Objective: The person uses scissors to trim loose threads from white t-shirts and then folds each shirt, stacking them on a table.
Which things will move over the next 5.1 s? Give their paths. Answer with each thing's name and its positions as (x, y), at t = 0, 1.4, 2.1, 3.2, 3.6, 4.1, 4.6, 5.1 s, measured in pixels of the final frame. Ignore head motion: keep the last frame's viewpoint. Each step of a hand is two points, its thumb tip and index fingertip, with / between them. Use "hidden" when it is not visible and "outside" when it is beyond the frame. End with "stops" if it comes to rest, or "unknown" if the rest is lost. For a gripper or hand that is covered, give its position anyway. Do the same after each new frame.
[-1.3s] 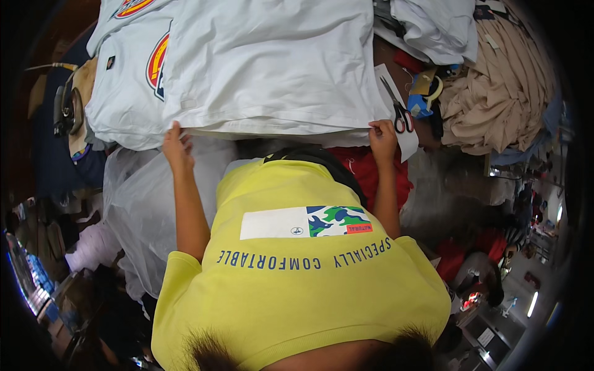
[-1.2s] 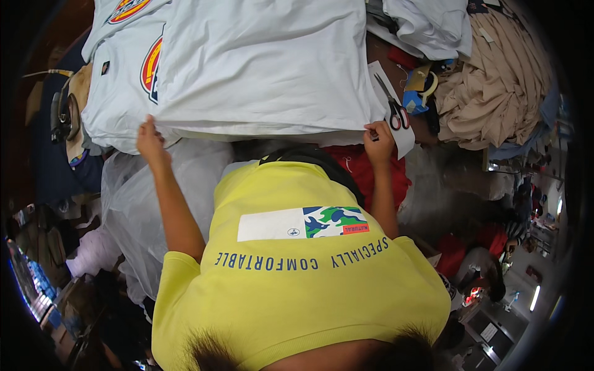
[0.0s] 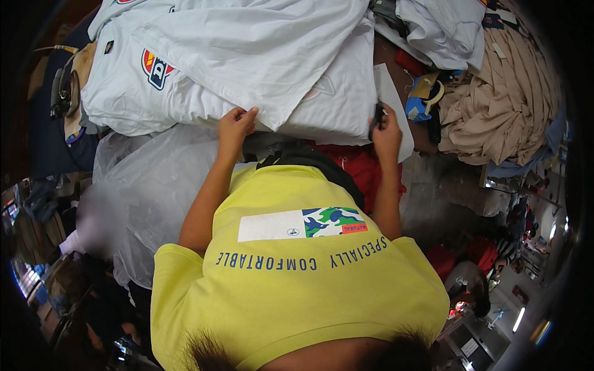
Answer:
black-handled scissors: (378, 115) (312, 125) (310, 125) (299, 119) (288, 111) (279, 104) (267, 97) (259, 92)
white t-shirt: (265, 45) (273, 42) (269, 41) (268, 38) (264, 37) (261, 33) (259, 32) (257, 28)
left hand: (253, 109)/(251, 113) (284, 117)/(280, 110) (276, 110)/(271, 105) (264, 102)/(261, 94) (262, 103)/(259, 93) (258, 99)/(255, 91) (250, 95)/(248, 86) (242, 90)/(241, 82)
right hand: (371, 121)/(381, 104) (314, 151)/(322, 121) (321, 146)/(320, 123) (303, 143)/(310, 117) (296, 138)/(303, 110) (291, 134)/(297, 106) (284, 127)/(289, 97) (286, 119)/(285, 95)

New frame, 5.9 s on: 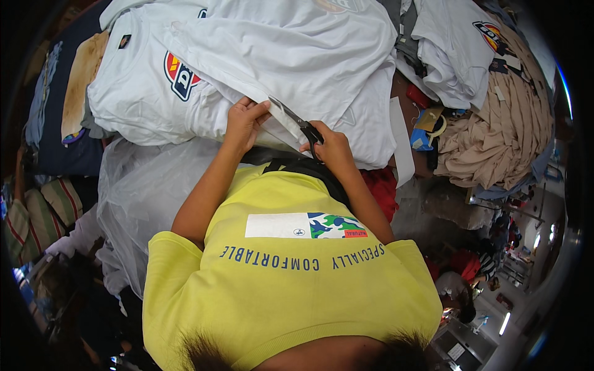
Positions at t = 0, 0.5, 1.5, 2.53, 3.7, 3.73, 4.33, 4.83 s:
black-handled scissors: (302, 124) (297, 117) (282, 101) (273, 92) (275, 90) (275, 89) (269, 86) (264, 83)
white t-shirt: (295, 51) (293, 49) (293, 42) (291, 36) (287, 31) stops
left hand: (268, 105)/(265, 95) (264, 101)/(261, 90) (257, 96)/(255, 84) (247, 86)/(236, 69) (238, 78)/(221, 57) (235, 77)/(218, 56) (226, 72)/(204, 52) (224, 72)/(199, 52)
right hand: (308, 146)/(311, 126) (297, 140)/(307, 117) (288, 127)/(297, 103) (279, 119)/(288, 92) (280, 112)/(284, 90) (281, 113)/(284, 91) (272, 109)/(279, 85) (267, 108)/(273, 82)

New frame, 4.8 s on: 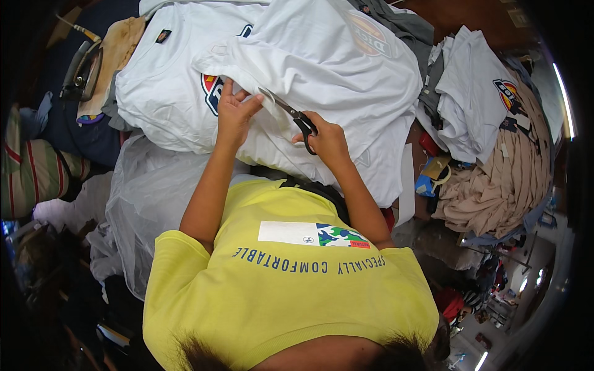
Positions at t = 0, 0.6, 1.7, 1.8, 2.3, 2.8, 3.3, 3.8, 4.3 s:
black-handled scissors: (296, 115) (290, 110) (283, 102) (285, 103) (276, 98) (273, 96) (274, 94) (273, 93) (268, 88)
white t-shirt: (327, 67) (325, 63) (323, 60) (322, 59) (321, 58) stops
left hand: (263, 98)/(239, 69) (257, 95)/(235, 68) (249, 91)/(226, 65) (245, 88)/(222, 64) (247, 92)/(222, 65) (238, 88)/(209, 61) (237, 83)/(205, 61) (236, 81)/(208, 58) (241, 83)/(212, 57)
right hand: (295, 140)/(305, 116) (295, 133)/(299, 112) (288, 127)/(293, 100) (288, 129)/(294, 101) (281, 124)/(289, 97) (274, 123)/(285, 91) (279, 119)/(284, 93) (274, 119)/(283, 92) (273, 113)/(280, 87)

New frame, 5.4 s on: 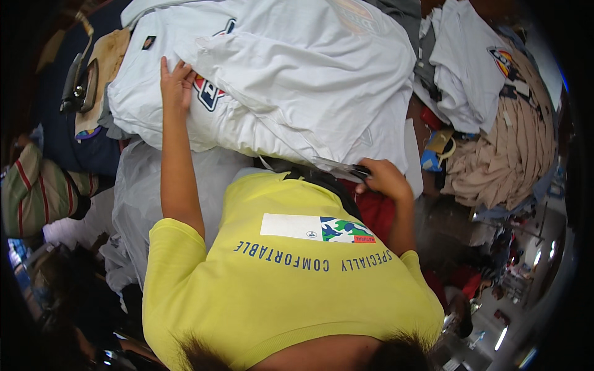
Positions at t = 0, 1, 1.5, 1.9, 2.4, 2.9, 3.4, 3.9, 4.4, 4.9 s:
black-handled scissors: (351, 170) (431, 198) (425, 151) (423, 160) (417, 161) (415, 165) (418, 165) (424, 178) stops
white t-shirt: (311, 70) (334, 93) (333, 72) (328, 77) (328, 77) (328, 77) (328, 77) (328, 77) (336, 73) (348, 69)
left hand: (189, 68)/(164, 58) (204, 126)/(204, 112) (248, 100)/(248, 91) (329, 149)/(324, 146) (244, 190)/(242, 184) (305, 150)/(311, 130) (336, 163)/(344, 142) (338, 171)/(355, 154) (340, 131)/(343, 123) (354, 158)/(351, 154)
right hand: (364, 184)/(359, 169) (415, 196)/(426, 189) (413, 154)/(425, 149) (412, 169)/(426, 161) (412, 172)/(421, 163) (414, 174)/(422, 165) (418, 165)/(420, 159) (378, 159)/(384, 149) (400, 146)/(408, 141) (324, 95)/(322, 77)

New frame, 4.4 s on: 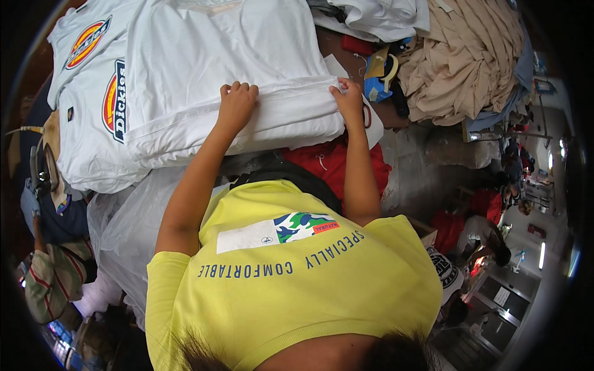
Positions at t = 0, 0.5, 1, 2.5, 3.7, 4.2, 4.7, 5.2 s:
black-handled scissors: (365, 113) (365, 113) (357, 101) (247, 137) (236, 128) (239, 130) (231, 125) (222, 118)
white t-shirt: (227, 51) (228, 42) (214, 62) (211, 68) (211, 60) (211, 58) stops
left hand: (253, 103)/(252, 94) (268, 123)/(267, 121) (215, 125)/(222, 123) (226, 130)/(214, 108) (214, 124)/(203, 101) (208, 119)/(194, 99) (205, 118)/(189, 98) (200, 116)/(186, 97)
right hand: (331, 88)/(340, 79) (190, 82)/(181, 68) (357, 111)/(363, 98) (267, 155)/(264, 128) (253, 153)/(256, 119) (253, 154)/(256, 122) (248, 146)/(247, 116) (239, 143)/(241, 113)

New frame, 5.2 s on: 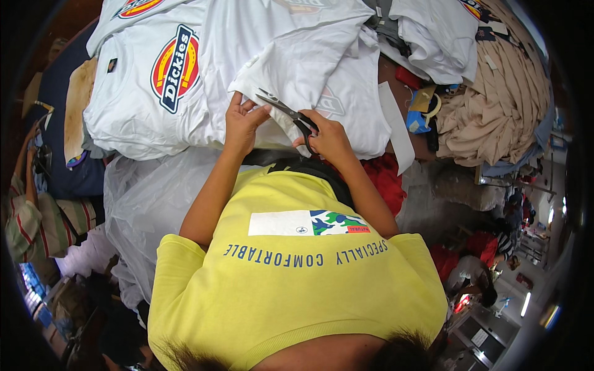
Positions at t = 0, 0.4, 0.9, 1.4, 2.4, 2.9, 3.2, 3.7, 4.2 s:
black-handled scissors: (294, 115) (286, 107) (283, 103) (284, 101) (406, 132) (407, 130) (403, 137) (405, 142) (405, 142)
white t-shirt: (283, 51) (283, 50) (282, 48) (281, 47) (289, 53) (295, 79) (297, 83) (297, 83) (294, 64)
left hand: (268, 106)/(255, 83) (261, 101)/(249, 80) (255, 97)/(242, 76) (260, 96)/(246, 75) (268, 85)/(254, 65) (301, 151)/(309, 142) (230, 149)/(234, 141) (209, 146)/(212, 134) (175, 111)/(174, 103)
right hand: (297, 143)/(304, 115) (289, 135)/(300, 104) (287, 131)/(296, 102) (286, 130)/(295, 99) (391, 137)/(403, 130) (401, 140)/(413, 129) (403, 142)/(410, 133) (381, 146)/(384, 143) (413, 114)/(413, 110)

